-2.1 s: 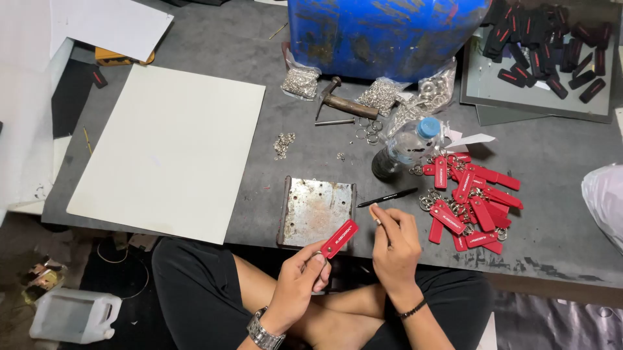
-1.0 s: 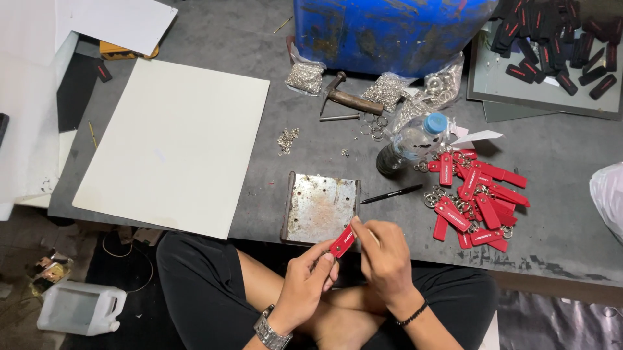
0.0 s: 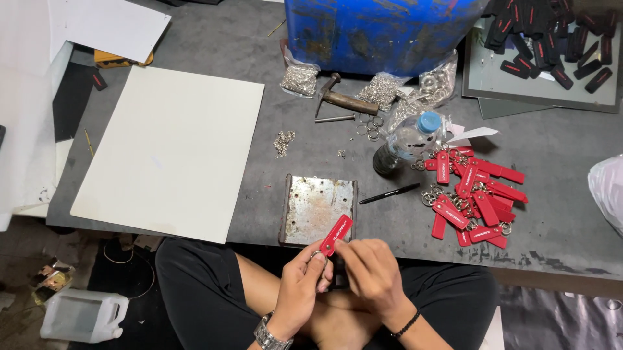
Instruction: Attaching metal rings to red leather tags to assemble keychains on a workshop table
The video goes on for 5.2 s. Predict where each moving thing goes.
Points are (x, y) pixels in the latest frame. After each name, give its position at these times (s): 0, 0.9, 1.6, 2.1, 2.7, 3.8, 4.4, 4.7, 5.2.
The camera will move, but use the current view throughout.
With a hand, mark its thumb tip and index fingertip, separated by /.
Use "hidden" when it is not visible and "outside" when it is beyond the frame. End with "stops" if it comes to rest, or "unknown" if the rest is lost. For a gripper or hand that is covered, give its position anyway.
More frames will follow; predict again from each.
red leather keychain tag: (335, 235) (342, 243) (342, 248) (343, 238) (338, 246) (313, 230) (324, 245) stops
small beige cloth: (340, 246) (371, 234) (365, 235) (331, 250) (347, 238) (354, 236) (334, 235) (327, 242) (329, 249)
left hand: (322, 258)/(334, 243) (327, 258)/(341, 255) (332, 264)/(334, 249) (326, 264)/(332, 246) (326, 263)/(330, 248) (301, 249)/(315, 241) (314, 251)/(327, 261) (312, 251)/(323, 262) (318, 255)/(326, 266)
right hand: (345, 257)/(340, 242) (370, 233)/(362, 221) (369, 246)/(362, 228) (336, 260)/(329, 247) (351, 250)/(346, 234) (361, 247)/(348, 230) (339, 248)/(331, 231) (338, 254)/(328, 236) (334, 264)/(329, 246)

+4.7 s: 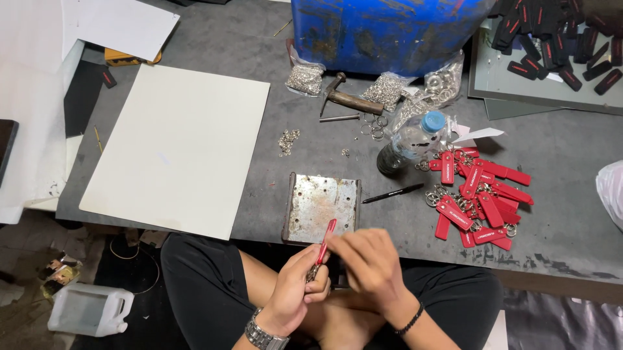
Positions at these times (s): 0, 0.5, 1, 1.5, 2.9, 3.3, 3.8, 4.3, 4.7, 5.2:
small beige cloth: (330, 241) (332, 247) (323, 259) (360, 231) (350, 235) (345, 237) hidden hidden hidden hidden
left hand: (316, 250)/(326, 261) (321, 254)/(329, 265) (318, 254)/(322, 271) (318, 253)/(321, 267) (318, 268)/(339, 238) (316, 274)/(341, 244) (319, 275)/(339, 241) (324, 274)/(340, 238) (322, 273)/(344, 243) (318, 277)/(340, 243)
right hand: (341, 253)/(331, 235) (337, 263)/(331, 245) (331, 274)/(323, 256) (366, 240)/(357, 223) (356, 243)/(350, 226) (350, 246)/(343, 227) (346, 258)/(337, 238) (346, 266)/(339, 245) (354, 256)/(348, 236) (348, 254)/(339, 232)

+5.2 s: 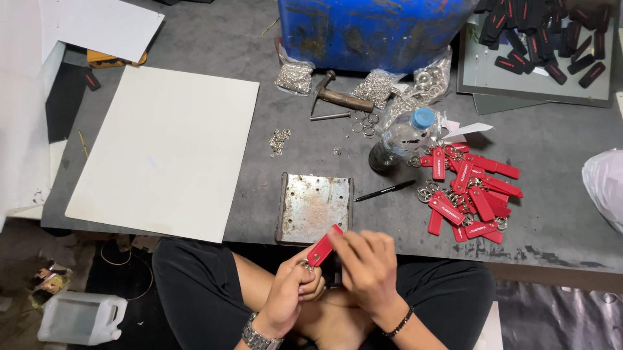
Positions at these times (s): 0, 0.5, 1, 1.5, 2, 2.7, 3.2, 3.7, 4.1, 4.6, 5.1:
red leather keychain tag: (323, 247) (326, 242) (327, 246) (334, 249) (317, 266) (324, 278) (319, 275) (320, 276) (322, 273) (313, 264) (311, 273)
small beige cloth: hidden hidden (355, 254) (358, 267) (354, 284) (323, 255) (346, 239) (337, 250) (349, 238) (329, 248) (323, 245)
left hand: (312, 275)/(333, 241) (311, 272)/(334, 243) (309, 274)/(333, 244) (307, 254)/(314, 246) (310, 260)/(315, 241) (320, 269)/(325, 251) (316, 266)/(321, 250) (319, 268)/(326, 249) (321, 272)/(331, 252) (311, 266)/(319, 246) (320, 273)/(324, 252)
right hand: (342, 252)/(332, 229) (321, 275)/(317, 252) (369, 237)/(346, 244) (358, 254)/(359, 268) (365, 276)/(340, 277) (328, 277)/(320, 254) (351, 255)/(345, 238) (342, 264)/(334, 249) (353, 251)/(348, 236) (337, 264)/(328, 248) (324, 264)/(320, 243)

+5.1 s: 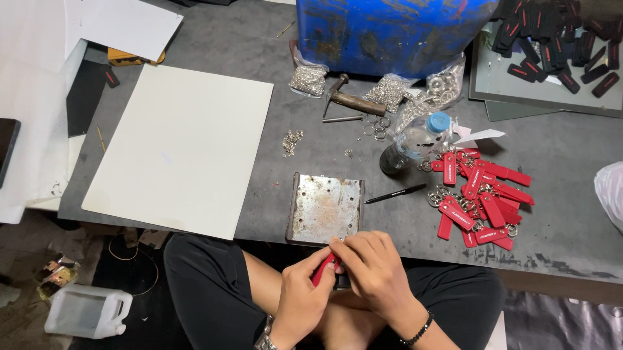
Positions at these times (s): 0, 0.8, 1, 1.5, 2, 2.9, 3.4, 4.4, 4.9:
small beige cloth: (336, 242) (359, 230) (337, 244) (356, 234) (348, 234) (359, 244) (346, 237) (346, 247) (339, 244)
left hand: (331, 269)/(336, 249) (327, 265)/(334, 244) (327, 264)/(336, 245) (328, 267)/(336, 246) (326, 266)/(334, 245) (321, 256)/(339, 242) (329, 261)/(347, 248) (324, 258)/(339, 241) (326, 256)/(344, 243)
right hand: (336, 261)/(333, 240) (365, 248)/(356, 229) (343, 259)/(336, 242) (364, 247)/(354, 231) (355, 252)/(347, 231) (362, 253)/(354, 237) (349, 258)/(345, 236) (350, 264)/(345, 241) (341, 264)/(337, 243)

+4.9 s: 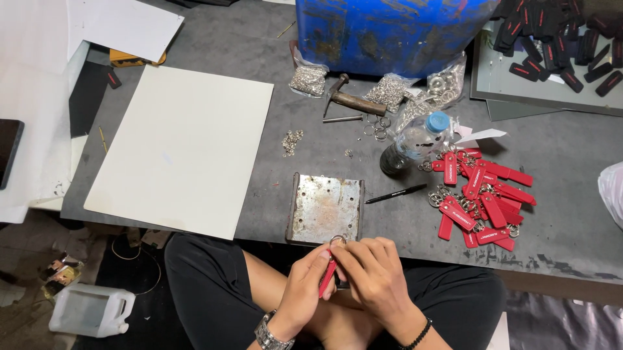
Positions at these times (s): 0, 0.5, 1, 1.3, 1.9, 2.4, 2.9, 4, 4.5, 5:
red leather keychain tag: (327, 274) (325, 273) (323, 272) (326, 271) (327, 273) (324, 258) (323, 256) (321, 247) (269, 220) (217, 147)
small beige cloth: (337, 245) (345, 251) (360, 234) (332, 249) (331, 251) (337, 257) (320, 269) (354, 265) (332, 245) (308, 247)
left hand: (324, 257)/(342, 244) (320, 263)/(339, 247) (318, 259)/(336, 243) (322, 263)/(337, 239) (322, 264)/(334, 238) (318, 251)/(325, 225) (293, 239)/(332, 227) (305, 236)/(312, 219) (244, 219)/(252, 211) (189, 150)/(176, 141)
right hand: (338, 265)/(335, 244) (354, 260)/(346, 243) (366, 246)/(358, 228) (340, 269)/(333, 244) (337, 264)/(331, 244) (343, 266)/(336, 250) (326, 289)/(318, 268) (336, 265)/(331, 268) (338, 239)/(325, 227) (313, 244)/(304, 230)

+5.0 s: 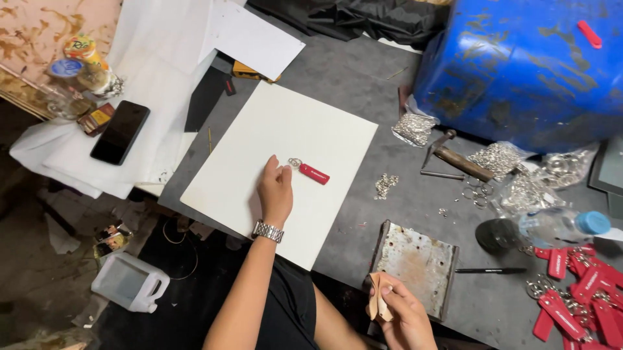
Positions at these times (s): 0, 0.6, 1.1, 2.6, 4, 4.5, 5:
red leather keychain tag: (311, 172) (312, 158) (421, 182) stops
red leather keychain tag: hidden hidden hidden (404, 287) hidden hidden (379, 273)
small beige cloth: (379, 297) (384, 303) (458, 320) (619, 267) (573, 260) (526, 281) outside
plastic bottle with blue cap: (538, 231) (538, 231) (538, 231) (538, 231) (513, 240) (457, 231) (533, 240)
left hand: (287, 170)/(275, 157) (320, 189)/(313, 166) (397, 274)/(403, 259) (397, 297)/(410, 284) unknown
right hand: (386, 295)/(376, 276) (392, 298)/(382, 283) (458, 315)/(452, 300) (602, 263)/(607, 244) (554, 244)/(599, 235) (555, 272)/(540, 258) outside

